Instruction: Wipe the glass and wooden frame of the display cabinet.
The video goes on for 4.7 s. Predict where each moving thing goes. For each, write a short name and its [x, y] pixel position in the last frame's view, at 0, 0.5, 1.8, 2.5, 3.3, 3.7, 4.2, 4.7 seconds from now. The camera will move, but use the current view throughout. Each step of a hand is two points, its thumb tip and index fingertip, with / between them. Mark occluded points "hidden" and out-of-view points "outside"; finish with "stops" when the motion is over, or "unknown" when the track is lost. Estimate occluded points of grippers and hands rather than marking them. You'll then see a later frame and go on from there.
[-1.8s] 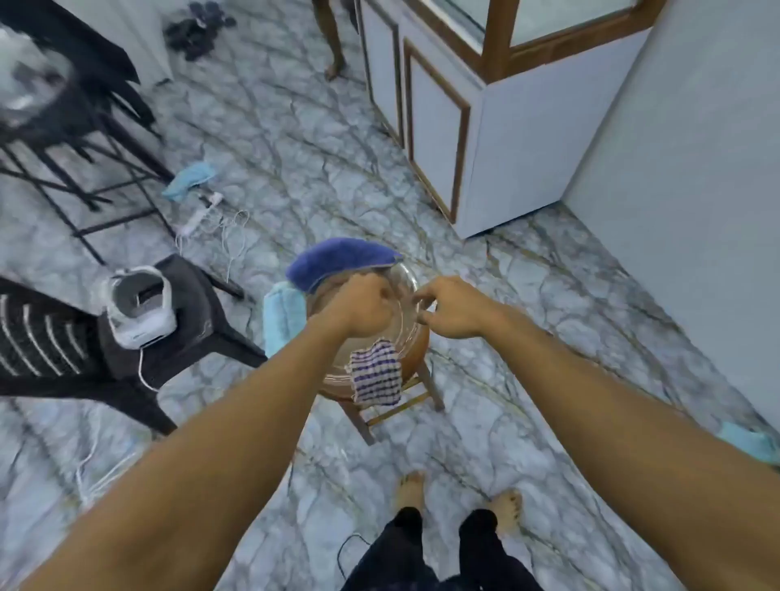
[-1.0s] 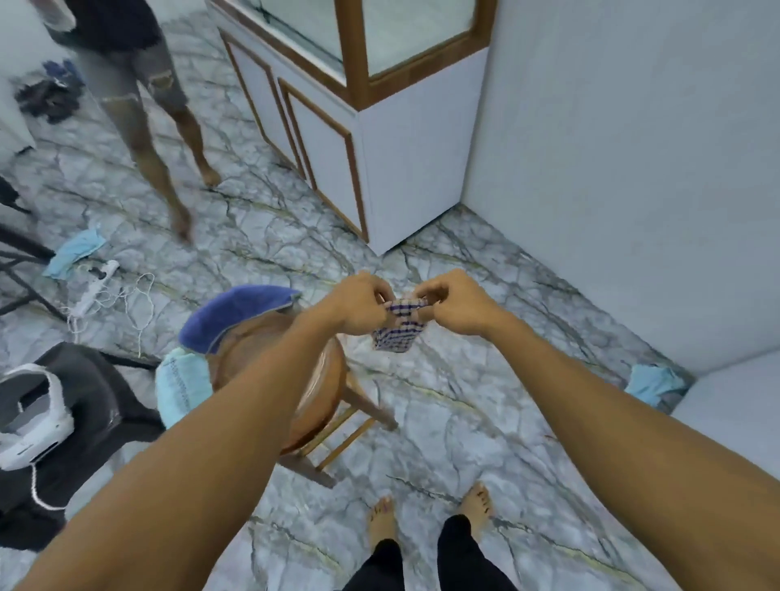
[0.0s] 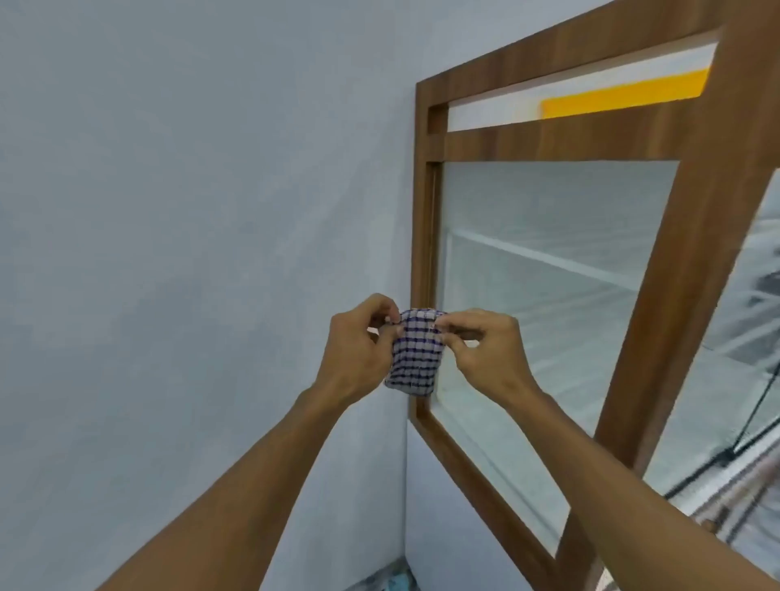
blue and white checkered rag: [416, 351] [446, 216] [476, 190] [513, 191] [616, 202] [623, 202] [636, 212] [614, 203]
left hand: [392, 324]/[395, 322] [446, 221]/[440, 187] [468, 209]/[469, 176] [518, 204]/[519, 172] [632, 226]/[630, 175] [632, 225]/[630, 175] [632, 242]/[649, 192] [612, 230]/[622, 182]
right hand: [445, 335]/[438, 321] [461, 199]/[463, 191] [485, 212]/[492, 179] [543, 215]/[547, 175] [658, 227]/[712, 169] [671, 236]/[709, 178] [673, 239]/[705, 181] [615, 227]/[660, 178]

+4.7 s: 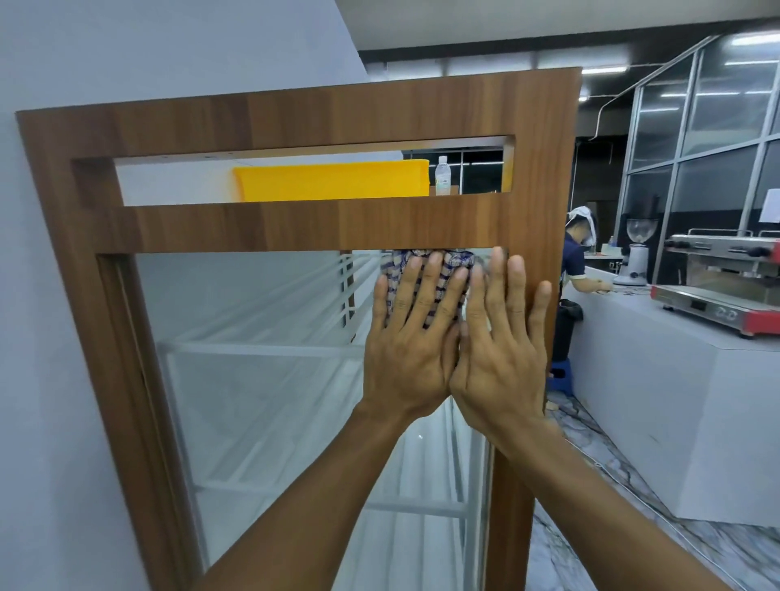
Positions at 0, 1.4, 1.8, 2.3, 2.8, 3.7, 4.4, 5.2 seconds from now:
blue and white checkered rag: [427, 284] [258, 319] [331, 313] [439, 342] [438, 339] [177, 332] [236, 367] [428, 366]
left hand: [453, 316]/[447, 266] [282, 342]/[275, 299] [361, 341]/[351, 295] [454, 375]/[460, 331] [462, 368]/[462, 321] [207, 356]/[187, 313] [262, 397]/[250, 355] [458, 398]/[452, 354]
right hand: [467, 315]/[489, 261] [324, 344]/[332, 300] [381, 343]/[389, 297] [506, 355]/[521, 306] [493, 361]/[510, 317] [220, 352]/[234, 310] [275, 384]/[279, 343] [496, 406]/[510, 361]

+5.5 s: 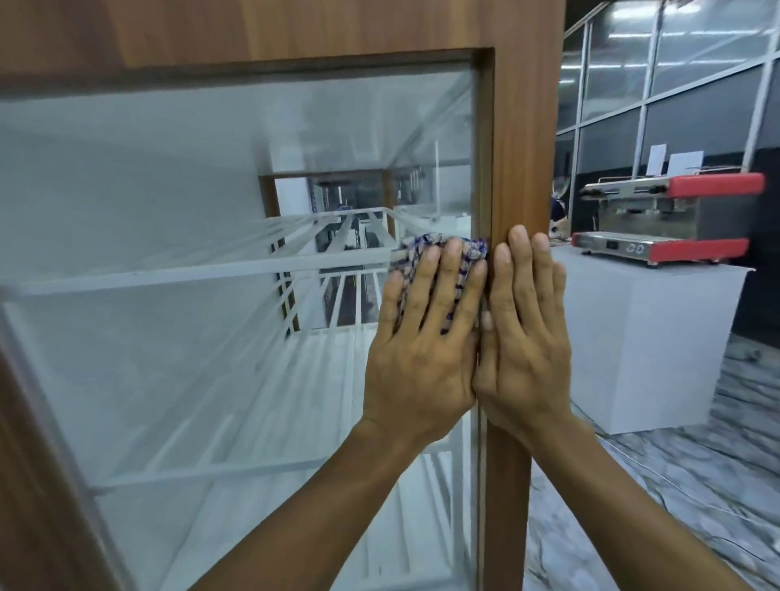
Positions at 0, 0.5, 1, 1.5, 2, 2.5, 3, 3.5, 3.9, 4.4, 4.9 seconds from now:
blue and white checkered rag: [440, 275] [315, 312] [20, 366] [53, 403] [247, 382] [439, 323] [331, 389] [159, 423] [35, 441] [256, 430] [408, 380]
left hand: [474, 317]/[468, 258] [349, 355]/[342, 293] [82, 389]/[35, 327] [131, 416]/[64, 359] [282, 407]/[266, 353] [477, 358]/[478, 298] [369, 421]/[362, 362] [211, 450]/[181, 384] [96, 459]/[34, 399] [293, 458]/[282, 405] [444, 410]/[441, 362]
right hand: [498, 303]/[513, 245] [372, 343]/[385, 279] [89, 402]/[82, 315] [196, 431]/[198, 357] [337, 399]/[350, 326] [476, 400]/[502, 332] [369, 429]/[387, 347] [210, 451]/[214, 367] [170, 459]/[166, 387] [304, 445]/[304, 381] [457, 438]/[476, 378]

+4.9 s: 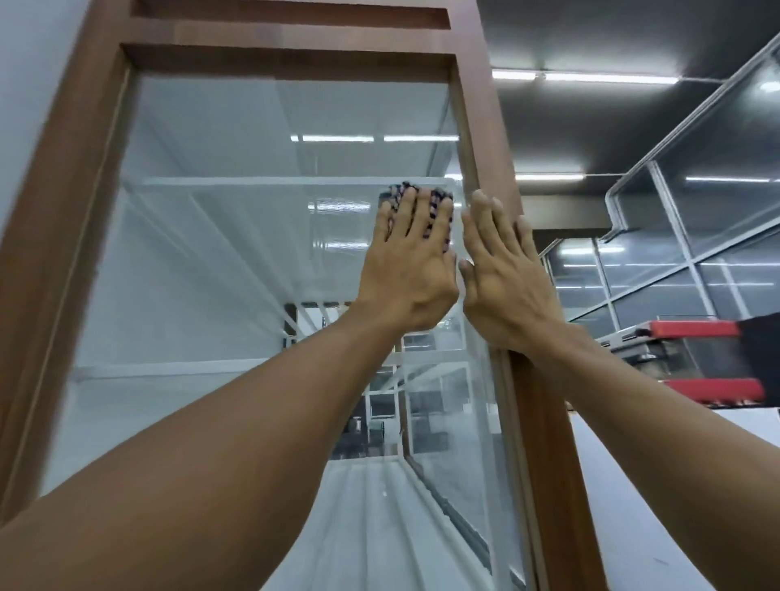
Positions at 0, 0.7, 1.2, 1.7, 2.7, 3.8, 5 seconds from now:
blue and white checkered rag: [417, 213] [348, 264] [161, 279] [188, 318] [456, 303] [84, 352] [448, 331]
left hand: [449, 246]/[441, 194] [375, 303]/[377, 246] [192, 316]/[187, 254] [221, 360]/[213, 292] [493, 352]/[480, 291] [127, 390]/[110, 320] [485, 377]/[472, 313]
right hand: [462, 256]/[470, 203] [385, 278]/[401, 228] [209, 306]/[227, 246] [239, 342]/[253, 283] [507, 340]/[512, 283] [164, 385]/[190, 319] [502, 386]/[508, 324]

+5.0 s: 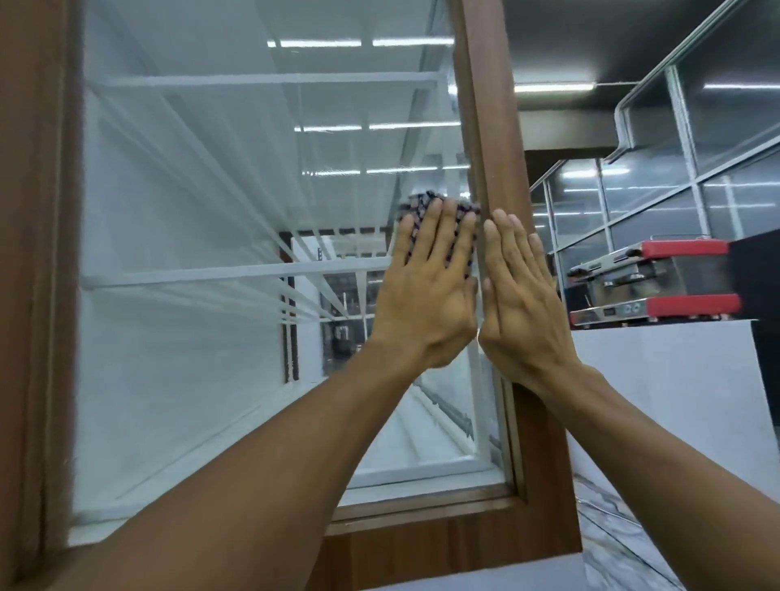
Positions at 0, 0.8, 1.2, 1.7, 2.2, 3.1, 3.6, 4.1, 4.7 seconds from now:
blue and white checkered rag: [438, 229] [278, 293] [117, 307] [177, 331] [351, 313] [359, 338] [169, 343] [205, 352] [425, 324]
left hand: [471, 271]/[460, 211] [306, 334]/[297, 272] [161, 343]/[135, 279] [224, 365]/[199, 301] [381, 357]/[374, 295] [388, 383]/[381, 321] [207, 379]/[189, 315] [253, 385]/[228, 324] [454, 370]/[450, 311]
right hand: [486, 275]/[494, 220] [317, 317]/[330, 258] [192, 341]/[199, 274] [264, 346]/[258, 285] [425, 323]/[433, 264] [416, 355]/[433, 295] [235, 373]/[235, 307] [301, 386]/[304, 324] [499, 388]/[514, 330]

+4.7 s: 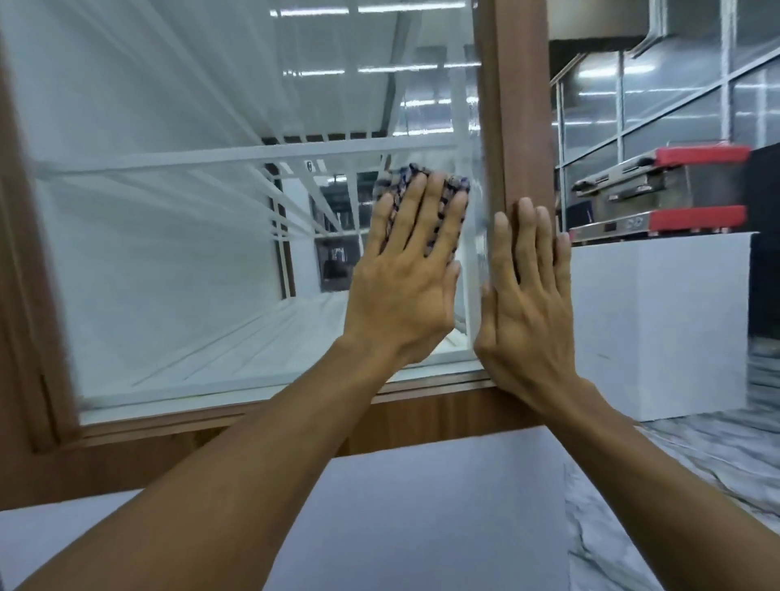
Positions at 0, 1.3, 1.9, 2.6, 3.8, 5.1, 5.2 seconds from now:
blue and white checkered rag: [420, 207] [436, 342] [296, 358] [72, 361] [98, 250] outside outside
left hand: [450, 257]/[448, 192] [423, 387]/[459, 356] [284, 408]/[323, 370] [132, 391]/[81, 335] [166, 279]/[127, 216] outside outside
right hand: [496, 274]/[516, 212] [469, 378]/[513, 328] [338, 382]/[359, 324] [148, 388]/[160, 315] [192, 268]/[177, 199] outside outside

